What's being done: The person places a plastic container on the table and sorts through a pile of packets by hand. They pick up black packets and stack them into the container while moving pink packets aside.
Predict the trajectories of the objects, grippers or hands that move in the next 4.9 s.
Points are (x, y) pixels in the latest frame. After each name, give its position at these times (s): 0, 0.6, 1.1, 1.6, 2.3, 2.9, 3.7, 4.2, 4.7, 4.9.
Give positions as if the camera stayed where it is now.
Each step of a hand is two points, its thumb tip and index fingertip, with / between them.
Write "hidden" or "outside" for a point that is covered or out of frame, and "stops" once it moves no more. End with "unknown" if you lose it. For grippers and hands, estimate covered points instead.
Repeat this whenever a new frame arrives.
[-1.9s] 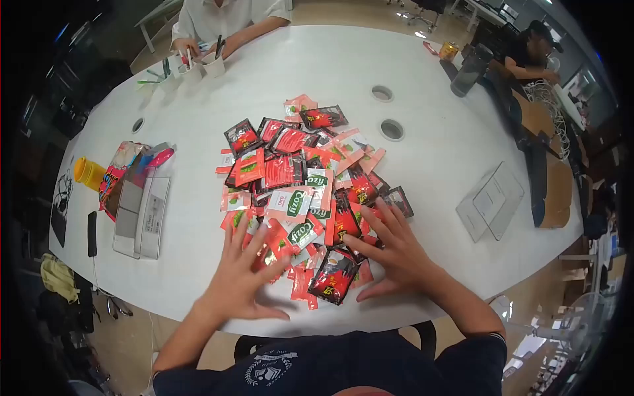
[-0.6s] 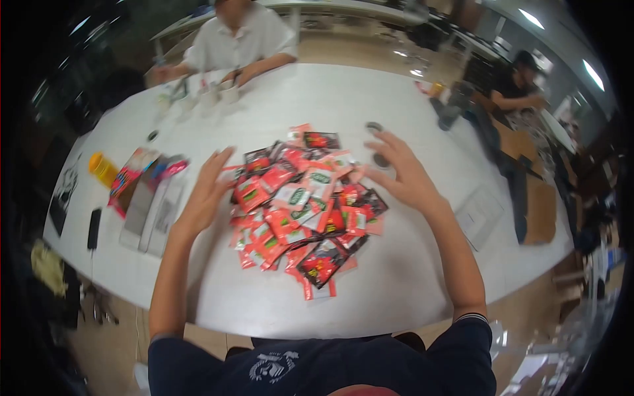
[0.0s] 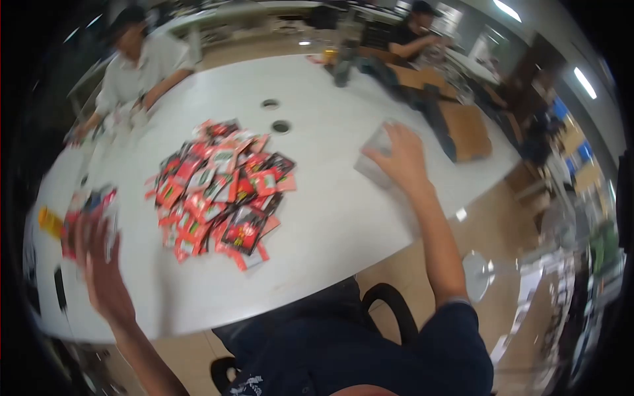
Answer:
clear plastic container: (381, 158) (257, 275) (254, 310) (237, 259) stops
left hand: (83, 257)/(81, 217) (243, 322)/(152, 240) (241, 359)/(190, 298) (221, 304)/(176, 247) (230, 383)/(209, 365) (232, 389)/(214, 375) (176, 311)/(172, 306) (212, 318)/(183, 310) (232, 325)/(209, 315) (242, 319)/(226, 309)
right hand: (369, 149)/(384, 124) (353, 290)/(351, 290) (319, 296)/(306, 294) (289, 238)/(275, 239) (377, 298)/(380, 286) (377, 295)/(375, 281) (328, 263)/(327, 249) (321, 246)/(331, 230) (328, 258)/(334, 245) (336, 263)/(337, 252)

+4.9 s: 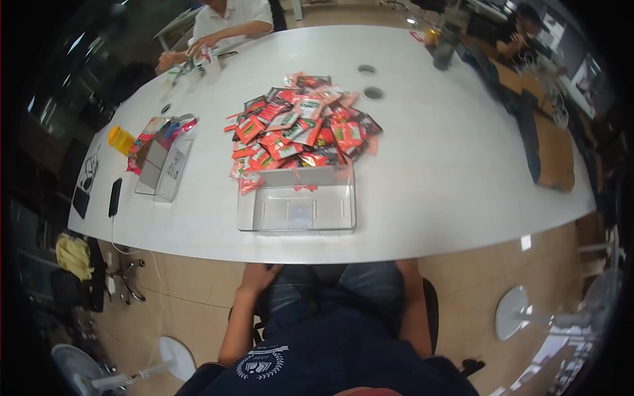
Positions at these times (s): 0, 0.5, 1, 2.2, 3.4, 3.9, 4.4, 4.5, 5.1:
black and red coffee packet: hidden hidden (262, 95) (261, 195) (267, 188) stops
black and red coffee packet: (323, 158) (323, 158) (323, 158) (323, 158) (323, 158) (283, 120) (244, 141) (246, 147) (256, 176)
left hand: (283, 265)/(271, 251) (193, 182)/(209, 178) (229, 118)/(231, 106) (210, 127)/(242, 129) (231, 131)/(259, 135) (251, 133)/(267, 104) (234, 153)/(264, 132) (241, 161)/(265, 139) (250, 203)/(237, 147)
right hand: (392, 243)/(397, 233) (410, 277)/(387, 263) (273, 106)/(263, 100) (255, 179)/(251, 171) (335, 140)/(328, 130) (293, 99)/(295, 104) (247, 129)/(241, 105) (250, 126)/(241, 100) (263, 167)/(267, 165)

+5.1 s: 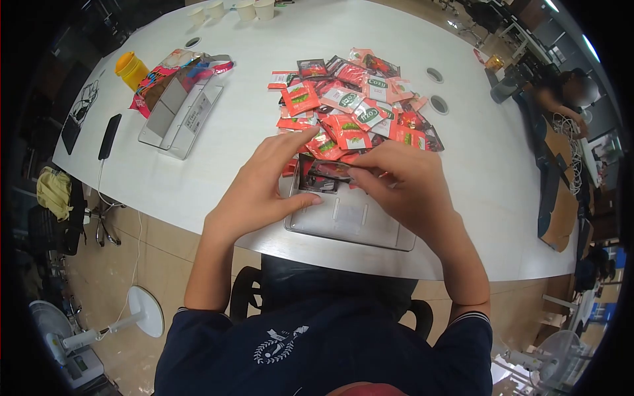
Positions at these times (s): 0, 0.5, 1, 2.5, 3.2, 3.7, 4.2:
black and red coffee packet: (332, 172) (322, 176) stops
left hand: (315, 203)/(319, 130) (308, 189)/(318, 149) (305, 181)/(317, 137) (311, 187)/(320, 143) (305, 189)/(304, 140) (310, 189)/(318, 142) (314, 187)/(320, 129)
right hand: (357, 172)/(362, 170) (336, 190)/(331, 149) (339, 182)/(342, 130) (318, 201)/(344, 204) (352, 206)/(368, 201) (389, 148)/(388, 142) (457, 144)/(451, 144)

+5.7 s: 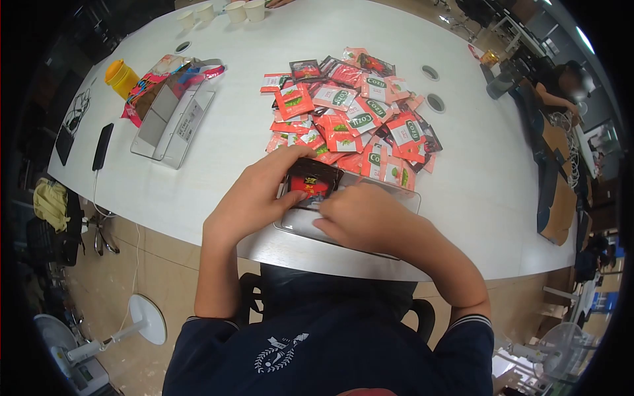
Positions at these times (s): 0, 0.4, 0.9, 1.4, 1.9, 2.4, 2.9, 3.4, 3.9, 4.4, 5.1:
black and red coffee packet: (312, 184) (313, 184) (318, 181) (314, 180) (316, 181) (325, 191) (326, 191) (326, 191) (327, 190) hidden hidden
black and red coffee packet: hidden hidden hidden hidden hidden hidden (422, 153) (434, 181) (442, 191) (326, 189) (326, 196)
left hand: (300, 193)/(312, 149) (301, 197)/(313, 151) (301, 192)/(310, 150) (299, 192)/(308, 135) (304, 191)/(318, 142) (310, 203)/(316, 157) (309, 204)/(315, 158) (307, 204)/(314, 159) (305, 203)/(312, 156) (315, 214)/(317, 162) (314, 211)/(318, 168)
right hand: (324, 223)/(340, 222) (323, 218)/(344, 212) (323, 213)/(354, 213) (326, 215)/(349, 205) (392, 202)/(393, 187) (432, 166)/(434, 161) (433, 167)/(429, 158) (446, 201)/(446, 196) (473, 187)/(471, 183) (328, 217)/(318, 207) (340, 230)/(333, 223)

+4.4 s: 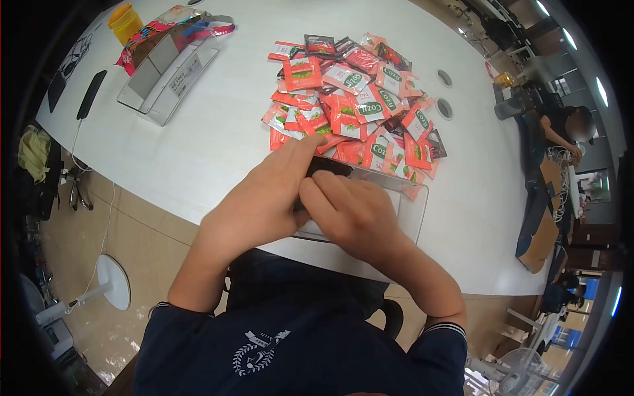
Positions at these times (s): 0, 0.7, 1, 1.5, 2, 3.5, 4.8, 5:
black and red coffee packet: (436, 146) (436, 146) (436, 144) (443, 155) (450, 180) (330, 190) (323, 187) (324, 188)
black and red coffee packet: hidden hidden hidden hidden hidden hidden (441, 175) (458, 178)
pink Cozy tea packet: (418, 121) (418, 121) (418, 121) (418, 121) (418, 121) (418, 121) (431, 158) (425, 163)
right hand: (321, 204)/(314, 192) (330, 219)/(323, 211) (451, 156)/(450, 146) (458, 157)/(461, 150) (457, 196)/(461, 174) (420, 156)/(426, 169) (453, 167)/(455, 143) (468, 188)/(471, 172)

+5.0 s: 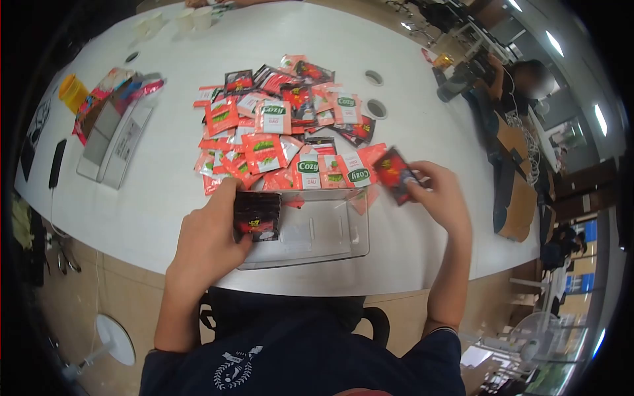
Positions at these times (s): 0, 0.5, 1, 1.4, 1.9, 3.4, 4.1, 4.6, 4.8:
black and red coffee packet: (396, 176) (265, 223) (262, 225) (260, 227) (260, 226) hidden hidden hidden hidden
black and red coffee packet: (299, 102) (299, 102) (299, 102) (299, 102) (312, 107) (259, 226) (251, 230) (247, 227) (246, 225)
pink Cozy tea packet: (273, 117) (273, 117) (273, 117) (273, 117) (287, 130) (290, 145) stops
left hand: (246, 233)/(239, 188) (250, 234)/(240, 186) (253, 236)/(244, 190) (255, 236)/(245, 190) (254, 237)/(245, 190) (256, 235)/(243, 184) (263, 248)/(256, 189) (259, 241)/(257, 193) (259, 242)/(257, 195)
right hand: (409, 184)/(411, 166) (283, 238)/(284, 211) (270, 251)/(306, 247) (323, 117)/(338, 114) (327, 105)/(330, 87) (270, 250)/(294, 244) (264, 248)/(282, 235) (266, 248)/(280, 233) (266, 247)/(276, 232)

